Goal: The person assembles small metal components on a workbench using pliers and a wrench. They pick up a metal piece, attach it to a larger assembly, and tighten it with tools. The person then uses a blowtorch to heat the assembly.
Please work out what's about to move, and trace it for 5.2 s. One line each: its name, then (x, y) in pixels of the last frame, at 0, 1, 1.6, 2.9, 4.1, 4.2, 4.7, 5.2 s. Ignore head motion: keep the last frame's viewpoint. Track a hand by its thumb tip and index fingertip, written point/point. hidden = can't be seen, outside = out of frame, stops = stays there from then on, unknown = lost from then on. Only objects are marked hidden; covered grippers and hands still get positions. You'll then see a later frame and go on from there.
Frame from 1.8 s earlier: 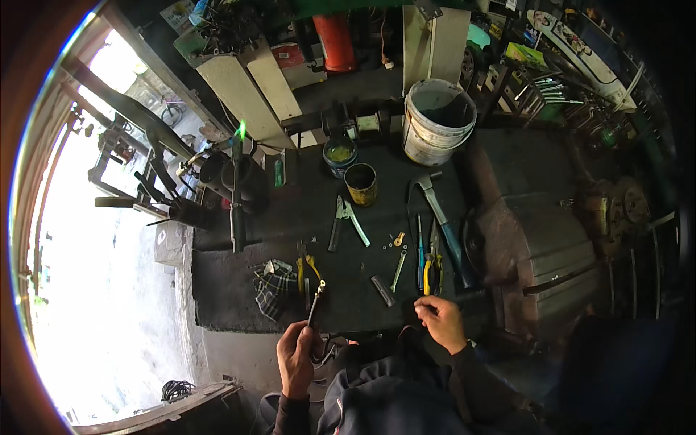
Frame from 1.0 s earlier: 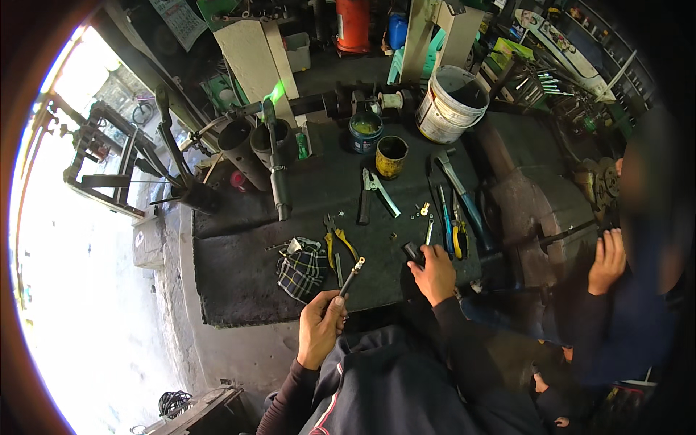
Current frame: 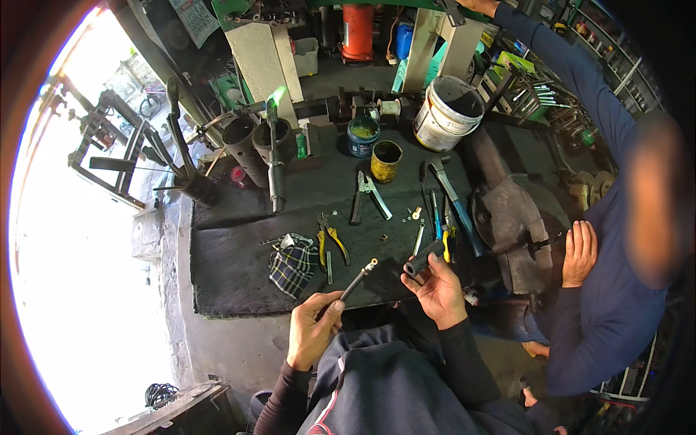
black cable with metal ring lug: (356, 283) (358, 288) (353, 245) (378, 238) (351, 269) (363, 269) (387, 264) (384, 270)
black rubber handle sleeve: (424, 259) (392, 257) (348, 277) (385, 283) (345, 307) (353, 306) hidden hidden
metal ground clamp with one black grip: (368, 194) (368, 194) (368, 194) (368, 194) (389, 210) (397, 214) (412, 231) (404, 237)
left hand: (340, 304)/(344, 296) (349, 303)/(349, 294) (340, 277)/(352, 274) (376, 260)/(385, 267) (348, 282)/(354, 283) (359, 281)/(363, 284) (385, 275)/(384, 281) (382, 276)/(381, 283)
right hand: (434, 255)/(429, 256) (399, 253)/(403, 253) (355, 321)/(352, 308) (402, 306)/(399, 300) (391, 191)/(402, 184) (402, 195)/(413, 186) (421, 205)/(424, 200) (411, 211)/(414, 203)

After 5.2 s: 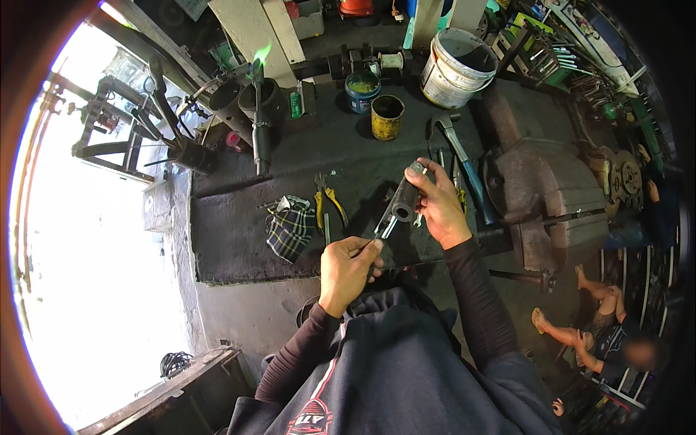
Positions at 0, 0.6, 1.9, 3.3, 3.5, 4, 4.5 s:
black cable with metal ring lug: (382, 236) (369, 239) (345, 226) (309, 250) (327, 241) (342, 230) (335, 232)
metal ground clamp with one black grip: (403, 200) (393, 198) (377, 217) (362, 228) stops
left hand: (379, 242)/(378, 250) (372, 243)/(372, 252) (346, 232)/(347, 243) (313, 256)/(324, 260) (330, 251)/(337, 262) (348, 245)/(345, 247) (337, 242)/(349, 248)
right hand: (410, 172)/(417, 163) (395, 175)/(411, 157) (360, 218)/(386, 202) (412, 174)/(418, 172) (428, 189)/(432, 189) (418, 227)/(416, 225) (398, 222)/(392, 221)

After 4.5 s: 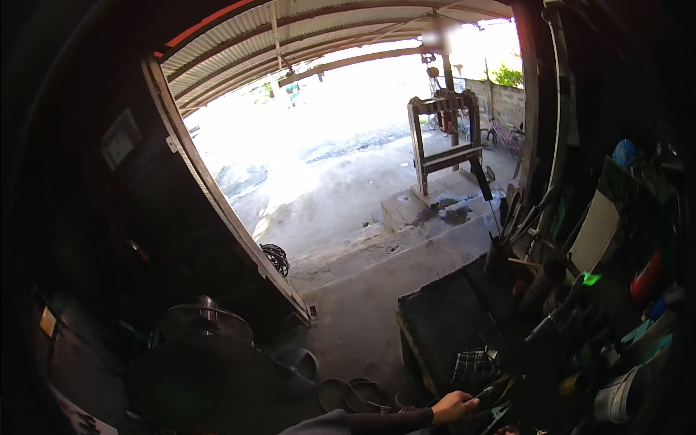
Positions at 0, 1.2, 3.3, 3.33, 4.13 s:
black cable with metal ring lug: (484, 394) (527, 384) (490, 390) (490, 390) (490, 383)
left hand: (478, 399)/(472, 408) (517, 394)/(512, 400) (484, 400)/(474, 410) (484, 400)/(473, 409) (484, 388)/(476, 400)
right hand: (506, 432)/(506, 427) (481, 405)/(469, 413) outside outside outside

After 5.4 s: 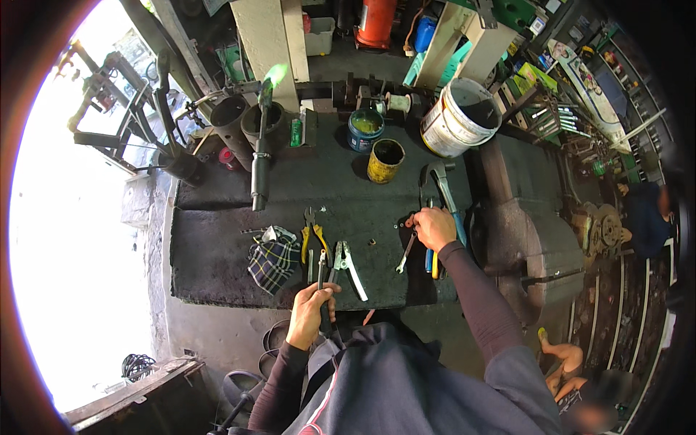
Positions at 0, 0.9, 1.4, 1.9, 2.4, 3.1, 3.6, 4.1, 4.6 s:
black cable with metal ring lug: (321, 272) (317, 269) (295, 266) (299, 274) (308, 278) (345, 267) (328, 271) (335, 266) (334, 268)
black rubber handle sleeve: (325, 316) (319, 315) (299, 314) (306, 320) (317, 325) (339, 316) (330, 320) (335, 317) (336, 314)
left hand: (328, 290)/(338, 290) (327, 288)/(334, 289) (301, 281)/(313, 287) (302, 289)/(319, 293) (313, 292)/(332, 296) (355, 282)/(358, 289) (343, 285)/(345, 290) (348, 283)/(351, 289) (348, 281)/(351, 287)
right hand: (417, 226)/(414, 225) (420, 224)/(417, 219) (420, 226)/(422, 224) (417, 230)/(416, 223) (414, 234)/(413, 223) (363, 284)/(363, 283) (406, 224)/(406, 220) (398, 226)/(399, 222) (397, 228)/(401, 225)

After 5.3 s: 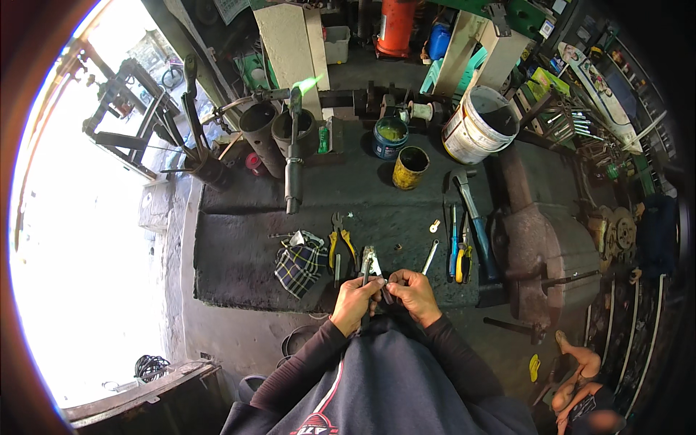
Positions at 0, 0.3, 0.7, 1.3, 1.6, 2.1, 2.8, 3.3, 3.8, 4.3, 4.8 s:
black cable with metal ring lug: (367, 271) (370, 271) (368, 271) (369, 271) (366, 273) (357, 271) (350, 273) (355, 286) (349, 286) (340, 284) (333, 279)
black rubber handle sleeve: (364, 316) (367, 316) (366, 316) (365, 317) (365, 317) (362, 316) (357, 319) (360, 331) (357, 329) (345, 324) (338, 324)
metal ground clamp with one black grip: (372, 263) (372, 263) (372, 263) (372, 263) (372, 263) (372, 263) (372, 263) (372, 263) (372, 263) (384, 270) (390, 269)
left hand: (380, 280)/(384, 284) (383, 280)/(388, 285) (380, 280)/(386, 284) (381, 283)/(387, 286) (381, 281)/(386, 289) (373, 277)/(379, 285) (365, 280)/(371, 286) (369, 293)/(375, 297) (364, 292)/(369, 295) (352, 291)/(358, 294) (342, 289)/(347, 292)
right hand: (387, 285)/(389, 284) (390, 287)/(392, 287) (391, 285)/(390, 282) (389, 286)/(388, 282) (385, 288)/(389, 282) (384, 289)/(380, 280) (412, 290)/(404, 287) (405, 289)/(403, 290) (393, 285)/(391, 282) (386, 284)/(384, 277) (381, 281)/(378, 275)

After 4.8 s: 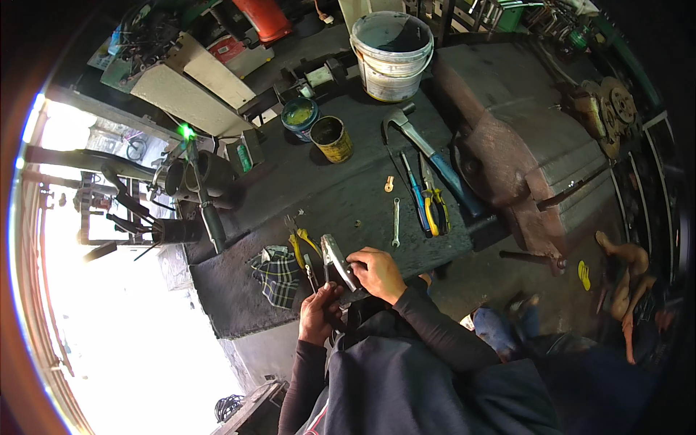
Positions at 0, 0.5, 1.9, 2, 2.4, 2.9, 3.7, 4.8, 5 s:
black cable with metal ring lug: (312, 279) (313, 283) (330, 273) (330, 272) (333, 276) (326, 281) (321, 295) (307, 267) (310, 265)
black rubber handle sleeve: (334, 320) (335, 319) (356, 315) (356, 314) (353, 317) (345, 317) (342, 326) (334, 292) (339, 284)
metal ground clamp with one black grip: (335, 261) hidden (327, 268) (328, 267) (333, 264) (321, 269) (313, 273) (322, 274) (327, 271)
left hand: (324, 286)/(332, 285) (324, 285)/(333, 286) (343, 277)/(353, 276) (344, 277)/(354, 276) (345, 279)/(354, 279) (340, 282)/(349, 282) (337, 288)/(345, 288) (320, 257)/(324, 258) (321, 250)/(325, 254)

